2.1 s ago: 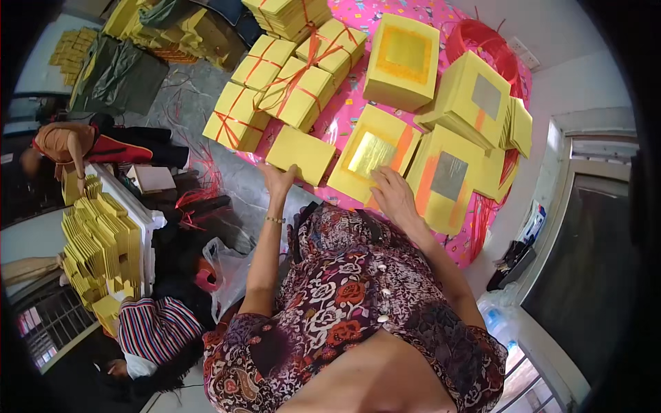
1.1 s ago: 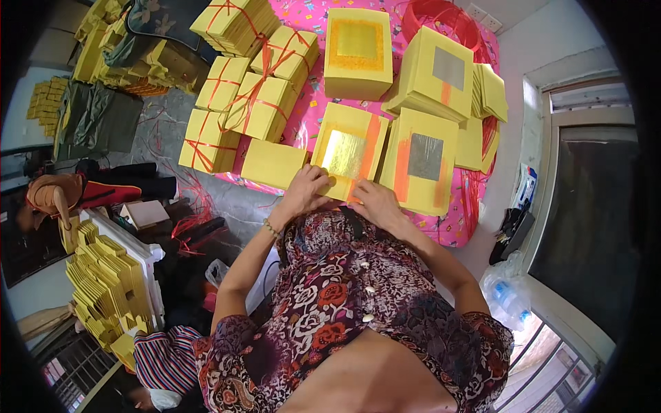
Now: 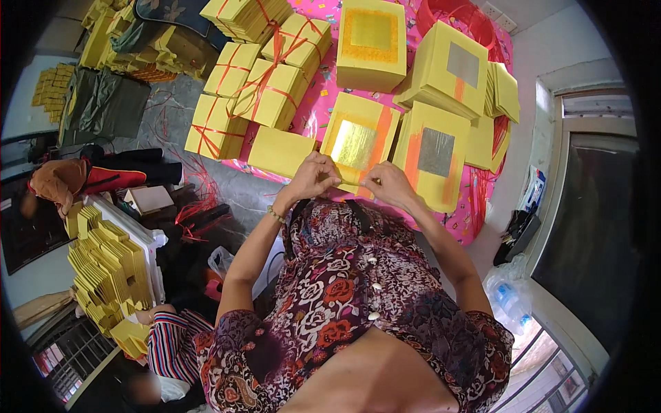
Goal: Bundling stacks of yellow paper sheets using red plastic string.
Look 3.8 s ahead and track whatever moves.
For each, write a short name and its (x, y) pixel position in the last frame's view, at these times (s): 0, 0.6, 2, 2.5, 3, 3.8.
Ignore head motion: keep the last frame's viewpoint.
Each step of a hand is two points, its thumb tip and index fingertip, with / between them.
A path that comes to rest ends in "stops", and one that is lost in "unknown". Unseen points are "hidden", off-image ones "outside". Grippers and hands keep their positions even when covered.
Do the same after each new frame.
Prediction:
yellow paper sheets with gold foil: (357, 144) (360, 137) (360, 123) stops
left hand: (337, 184)/(335, 180) (345, 176)/(345, 155) (369, 165)/(375, 135) (367, 166)/(367, 136) (367, 167)/(367, 135) (366, 173)/(362, 140)
right hand: (364, 183)/(371, 184) (376, 157)/(381, 158) (367, 109)/(366, 101) stops

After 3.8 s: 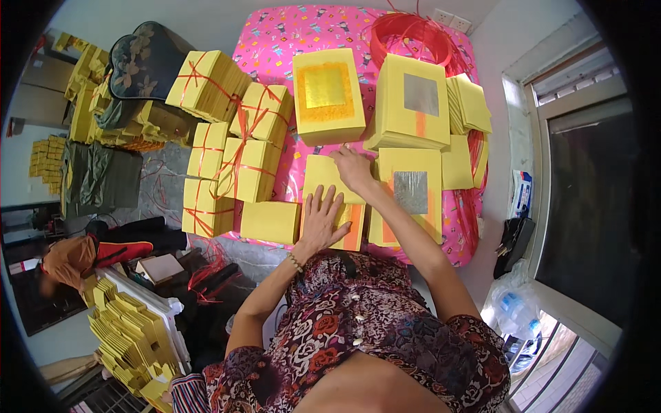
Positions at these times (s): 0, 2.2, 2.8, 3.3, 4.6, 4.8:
yellow paper sheets with gold foil: (335, 178) (336, 180) (335, 181) (337, 180) (299, 209) (272, 228)
left hand: (350, 225)/(341, 195) (351, 232)/(350, 201) (337, 231)/(329, 194) (330, 231)/(322, 196) (303, 219)/(303, 220) (276, 242)/(272, 237)
right hand: (339, 163)/(333, 155) (353, 229)/(353, 197) (343, 239)/(355, 197) (333, 238)/(343, 199) (334, 229)/(329, 216) (341, 231)/(336, 219)

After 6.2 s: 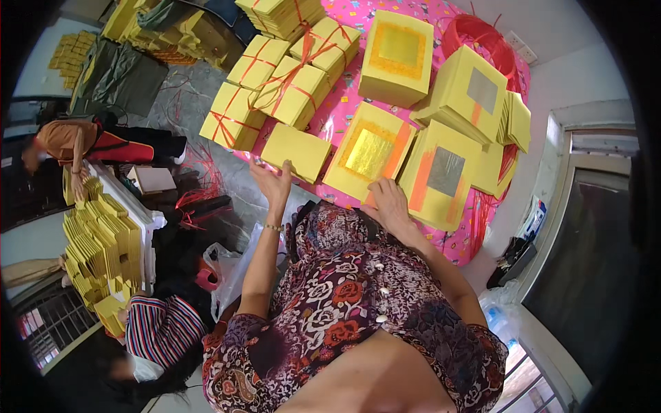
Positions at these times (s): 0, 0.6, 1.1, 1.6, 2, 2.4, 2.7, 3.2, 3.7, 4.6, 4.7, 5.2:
yellow paper sheets with gold foil: (371, 153) (379, 152) (380, 152) (380, 149) (385, 148) (393, 128) (392, 122) (396, 117) stops
left hand: (287, 161)/(256, 156) (347, 197)/(351, 185) (349, 194)/(349, 189) (350, 191)/(350, 187) (352, 194)/(356, 182) (372, 183)/(382, 157) (379, 174)/(386, 146) (379, 175)/(385, 147) (377, 176)/(382, 148) (375, 182)/(383, 151) stops
right hand: (366, 207)/(371, 189) (371, 199)/(376, 197) (372, 193)/(376, 193) (370, 193)/(376, 191) (372, 191)/(377, 189) (399, 131)/(403, 129) (399, 122)/(405, 115) (378, 119)/(381, 111) (376, 121)/(380, 113) stops

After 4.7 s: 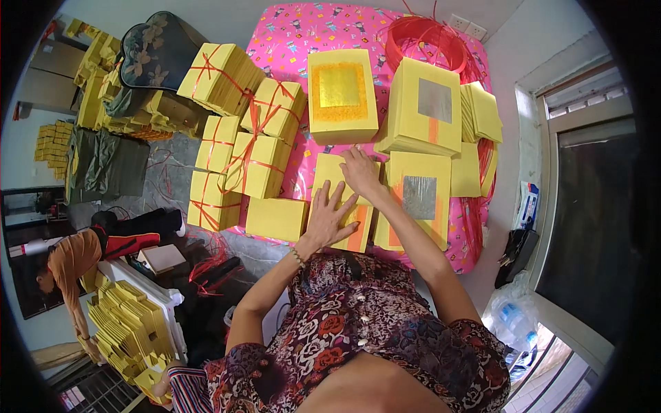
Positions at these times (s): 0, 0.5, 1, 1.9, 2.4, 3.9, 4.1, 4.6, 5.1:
yellow paper sheets with gold foil: (344, 179) (344, 179) (346, 178) (346, 180) (345, 178) (275, 218) stops
left hand: (357, 224)/(356, 194) (358, 227)/(356, 196) (356, 230)/(355, 196) (336, 228)/(329, 193) (334, 222)/(325, 191) (271, 230)/(270, 226) (274, 225)/(272, 223) (275, 224)/(273, 222) (273, 225)/(261, 226)
right hand: (343, 166)/(344, 156) (343, 169)/(344, 156) (359, 221)/(357, 195) (337, 242)/(346, 199) (340, 226)/(346, 194) (360, 220)/(356, 208) stops

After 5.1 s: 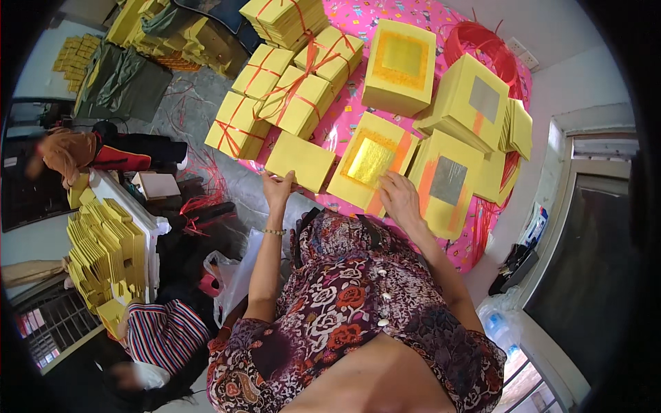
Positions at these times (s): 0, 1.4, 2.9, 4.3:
yellow paper sheets with gold foil: (372, 162) (373, 161) (379, 142) (378, 145)
left hand: (291, 171)/(278, 170) (354, 200)/(355, 196) (388, 182)/(396, 153) (387, 183)/(390, 157)
right hand: (383, 191)/(383, 178) (378, 204)/(385, 204) (402, 131)/(407, 128) (380, 130)/(382, 120)

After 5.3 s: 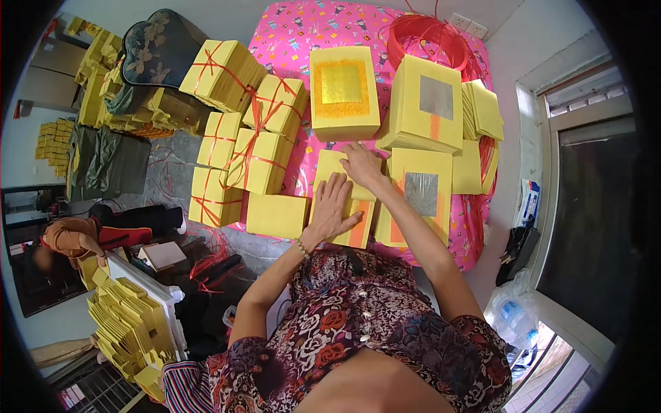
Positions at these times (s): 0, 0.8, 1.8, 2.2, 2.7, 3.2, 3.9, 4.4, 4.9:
yellow paper sheets with gold foil: (346, 174) (345, 175) (348, 176) (345, 174) (344, 171) (338, 170) (278, 212) stops
left hand: (361, 214)/(349, 182) (354, 224)/(346, 190) (342, 229)/(337, 191) (338, 217)/(334, 187) (335, 195)/(338, 195) (339, 187)/(335, 192) (277, 227)/(278, 230) (276, 224)/(268, 227) (273, 225)/(253, 228)
right hand: (343, 161)/(345, 150) (354, 196)/(352, 173) (340, 237)/(347, 195) (343, 226)/(347, 191) (359, 200)/(352, 184) (354, 203)/(349, 188) (352, 227)/(350, 205) (356, 228)/(353, 207) (352, 242)/(348, 217)

